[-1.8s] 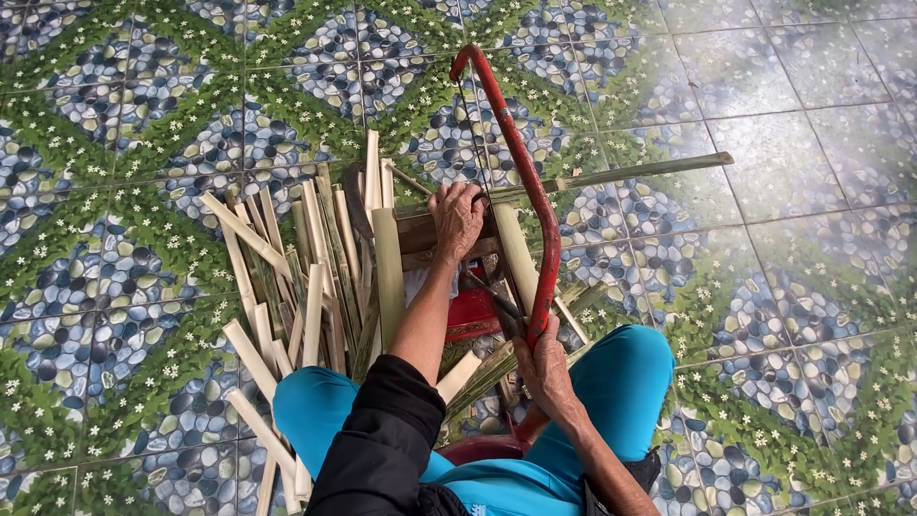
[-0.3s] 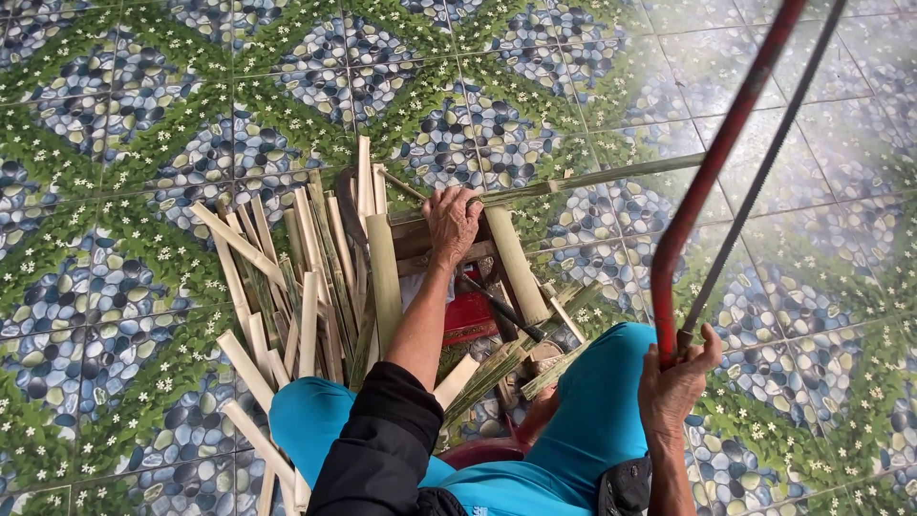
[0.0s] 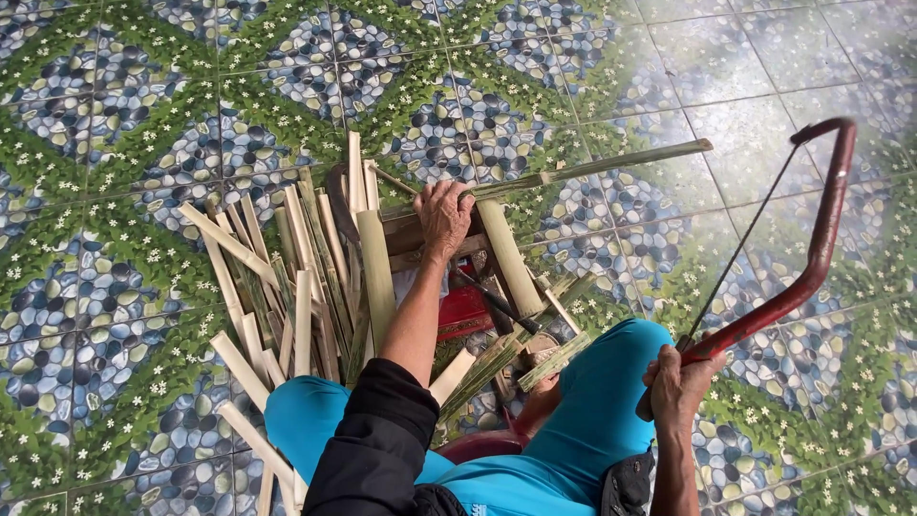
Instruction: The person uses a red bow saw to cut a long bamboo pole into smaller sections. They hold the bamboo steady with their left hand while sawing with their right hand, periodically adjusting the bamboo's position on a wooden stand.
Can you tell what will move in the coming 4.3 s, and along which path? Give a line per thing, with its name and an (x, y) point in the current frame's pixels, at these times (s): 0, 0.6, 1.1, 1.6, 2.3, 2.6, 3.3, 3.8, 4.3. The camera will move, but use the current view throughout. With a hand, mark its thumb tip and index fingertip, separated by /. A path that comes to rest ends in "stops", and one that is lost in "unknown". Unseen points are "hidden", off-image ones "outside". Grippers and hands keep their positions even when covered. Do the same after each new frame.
red bow saw: (817, 258) (643, 292) (602, 341) (559, 437) (527, 453) (519, 451) stops
right hand: (672, 349)/(702, 338) (655, 386)/(659, 363) (687, 354)/(674, 325) (658, 428)/(631, 401) (611, 478)/(600, 433) (589, 400)/(588, 367) (498, 225)/(495, 190) (484, 232)/(489, 189) (480, 234)/(497, 190)

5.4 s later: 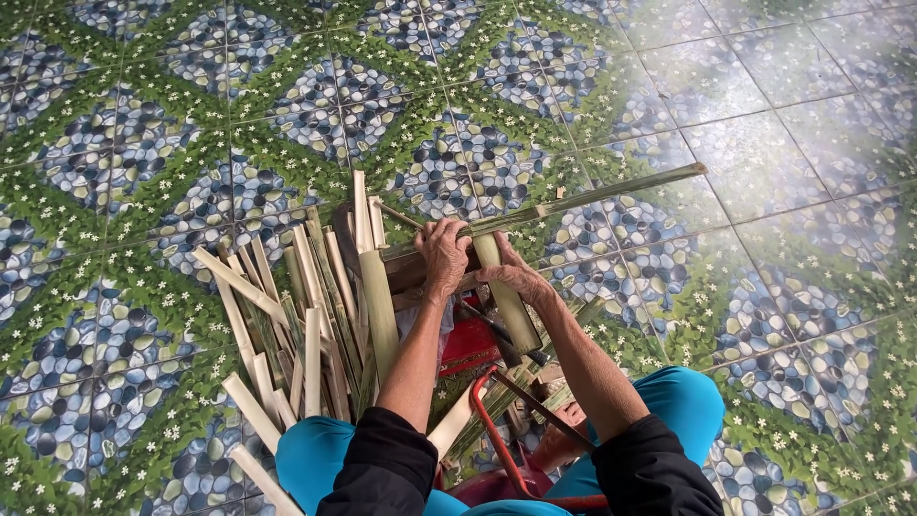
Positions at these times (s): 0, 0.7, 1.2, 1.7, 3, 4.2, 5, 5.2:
left hand: (472, 237)/(468, 227) (472, 238)/(468, 227) (469, 237)/(466, 227) (470, 239)/(466, 226) (369, 275)/(361, 271) (420, 250)/(419, 238) (466, 238)/(461, 222) (465, 238)/(462, 222)
right hand: (479, 278)/(501, 231) (484, 269)/(497, 229) (483, 274)/(499, 243) (473, 235)/(466, 224) (467, 235)/(462, 225) (470, 234)/(466, 227) stops

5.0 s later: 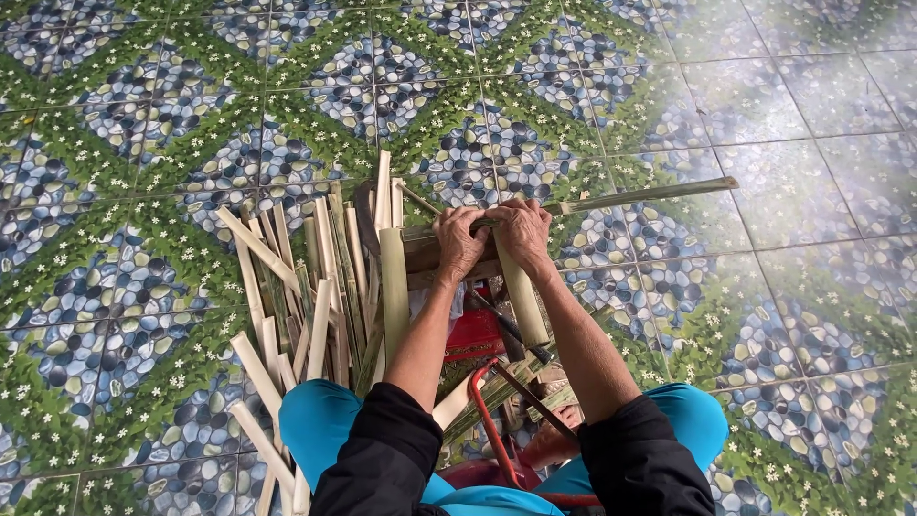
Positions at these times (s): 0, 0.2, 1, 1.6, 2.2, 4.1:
red bow saw: (521, 489) (521, 489) (521, 489) (536, 489) (539, 478) outside
right hand: (500, 226)/(488, 218) (500, 226)/(486, 217) (553, 386)/(554, 348) (624, 498)/(602, 460) (647, 465)/(638, 440) outside

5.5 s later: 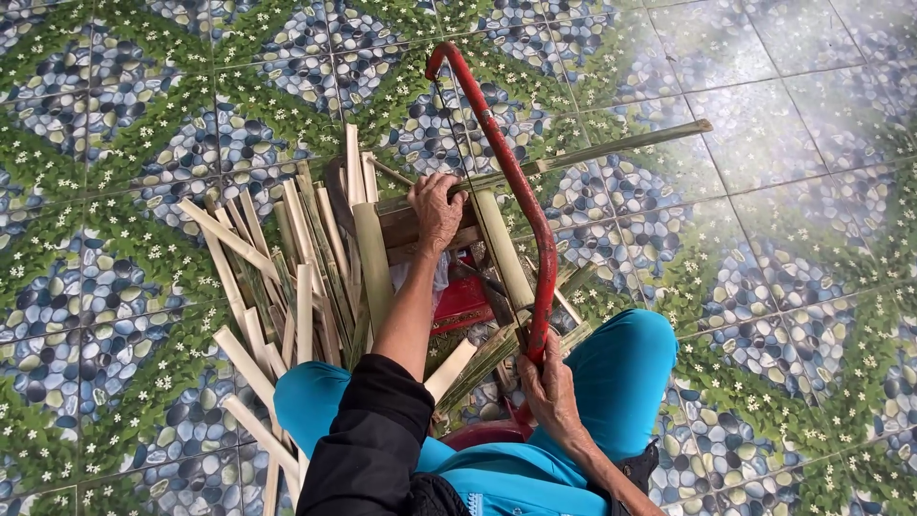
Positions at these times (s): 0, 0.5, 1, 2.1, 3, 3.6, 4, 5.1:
red bow saw: (519, 183) (511, 188) (506, 192) (500, 193) (507, 189) stops

